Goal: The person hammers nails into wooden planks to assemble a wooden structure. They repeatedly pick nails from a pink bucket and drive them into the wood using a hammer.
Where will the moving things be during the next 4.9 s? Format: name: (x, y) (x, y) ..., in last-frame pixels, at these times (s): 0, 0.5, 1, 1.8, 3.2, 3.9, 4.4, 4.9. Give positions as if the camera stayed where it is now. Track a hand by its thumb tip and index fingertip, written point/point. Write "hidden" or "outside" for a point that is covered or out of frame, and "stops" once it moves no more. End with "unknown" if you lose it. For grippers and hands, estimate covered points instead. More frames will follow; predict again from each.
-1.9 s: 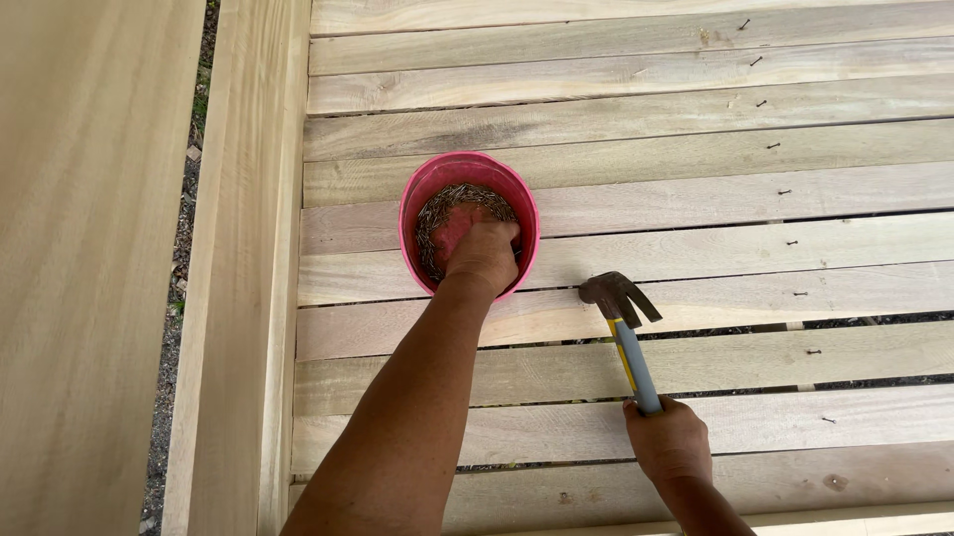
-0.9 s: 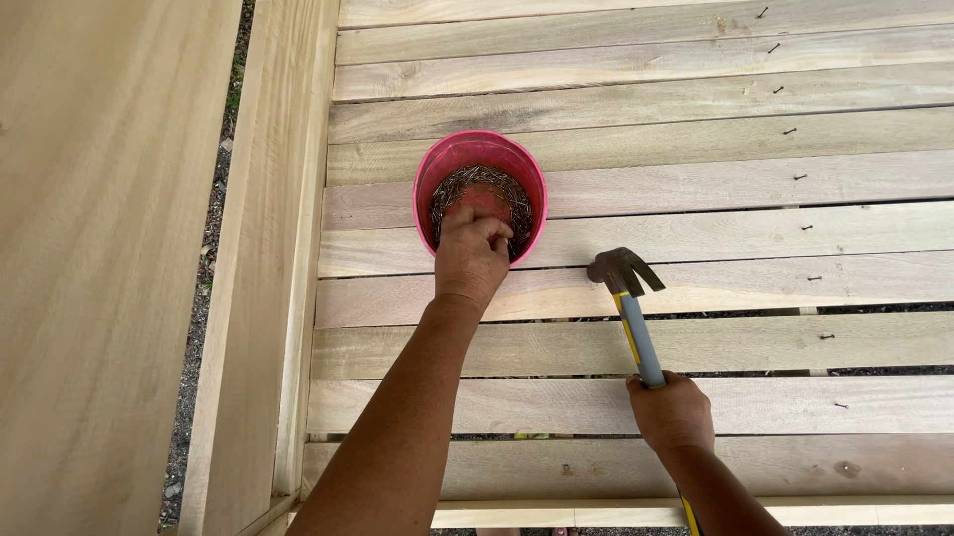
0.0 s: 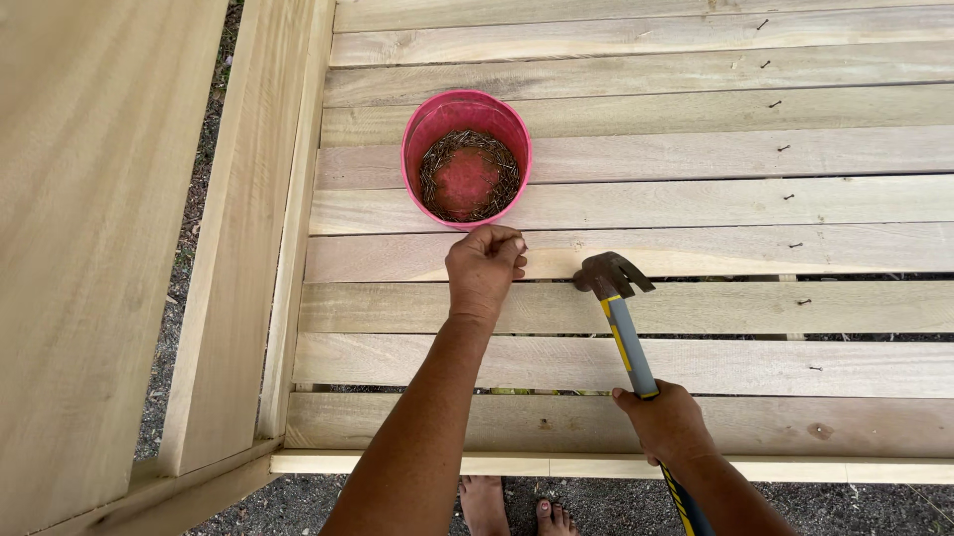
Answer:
claw hammer with gray and yellow handle: (628, 341) (624, 372) (628, 413) (623, 432) (619, 420) (626, 442) (633, 315) (631, 302)
small metal nail: (523, 247) (544, 352) (547, 361) hidden hidden hidden (544, 362) (544, 362)
left hand: (519, 245)/(522, 245) (542, 350)/(542, 350) (543, 359)/(543, 359) (508, 358)/(508, 331) (504, 379)/(505, 342) (507, 377)/(508, 345) (503, 220)/(515, 202) (507, 218)/(518, 204)
right hand: (613, 393)/(630, 413) (615, 422)/(633, 431) (622, 464)/(638, 468) (614, 468)/(631, 467) (618, 471)/(641, 474) (621, 489)/(639, 501) (617, 359)/(639, 372) (615, 340)/(635, 362)

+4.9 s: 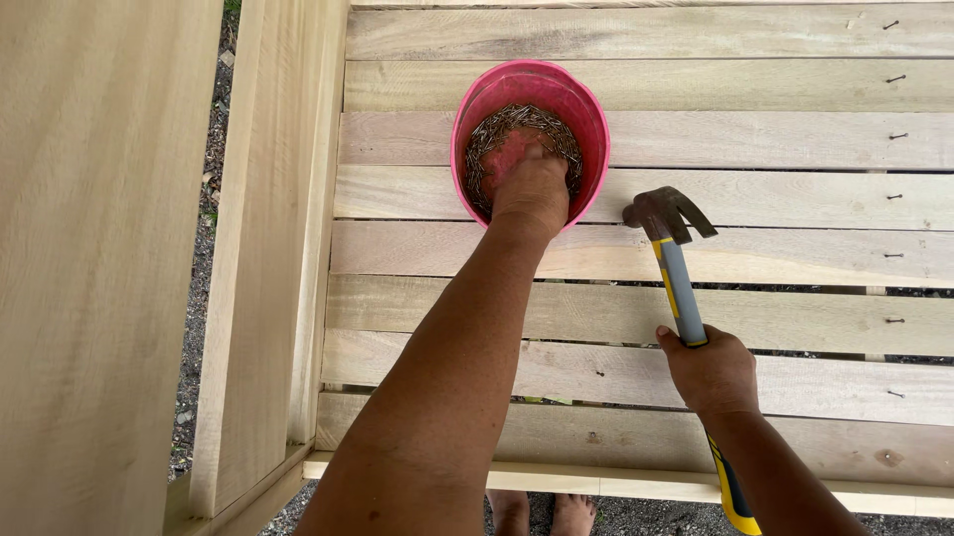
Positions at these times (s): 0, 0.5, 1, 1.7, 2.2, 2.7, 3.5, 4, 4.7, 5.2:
claw hammer with gray and yellow handle: (678, 290) (682, 293) (683, 290) (672, 290) (676, 385) (671, 383) (660, 363) (664, 366) (665, 368) (647, 371)
small metal nail: hidden hidden hidden (605, 266) (575, 294) (562, 298) (582, 290) (570, 284) stops
left hand: (547, 190)/(560, 173) (585, 202)/(587, 202) (553, 180)/(562, 169) (604, 265)/(607, 262) (572, 296)/(573, 297) (547, 309)/(553, 303) (581, 291)/(582, 290) (573, 283)/(572, 282) (580, 298)/(577, 296) (573, 293)/(575, 291)
right hand: (658, 331)/(676, 353) (662, 335)/(679, 361) (663, 333)/(678, 359) (651, 334)/(670, 362) (661, 429)/(675, 445) (657, 428)/(672, 442) (649, 406)/(667, 410) (647, 410)/(663, 439) (648, 409)/(662, 423) (637, 412)/(655, 424)

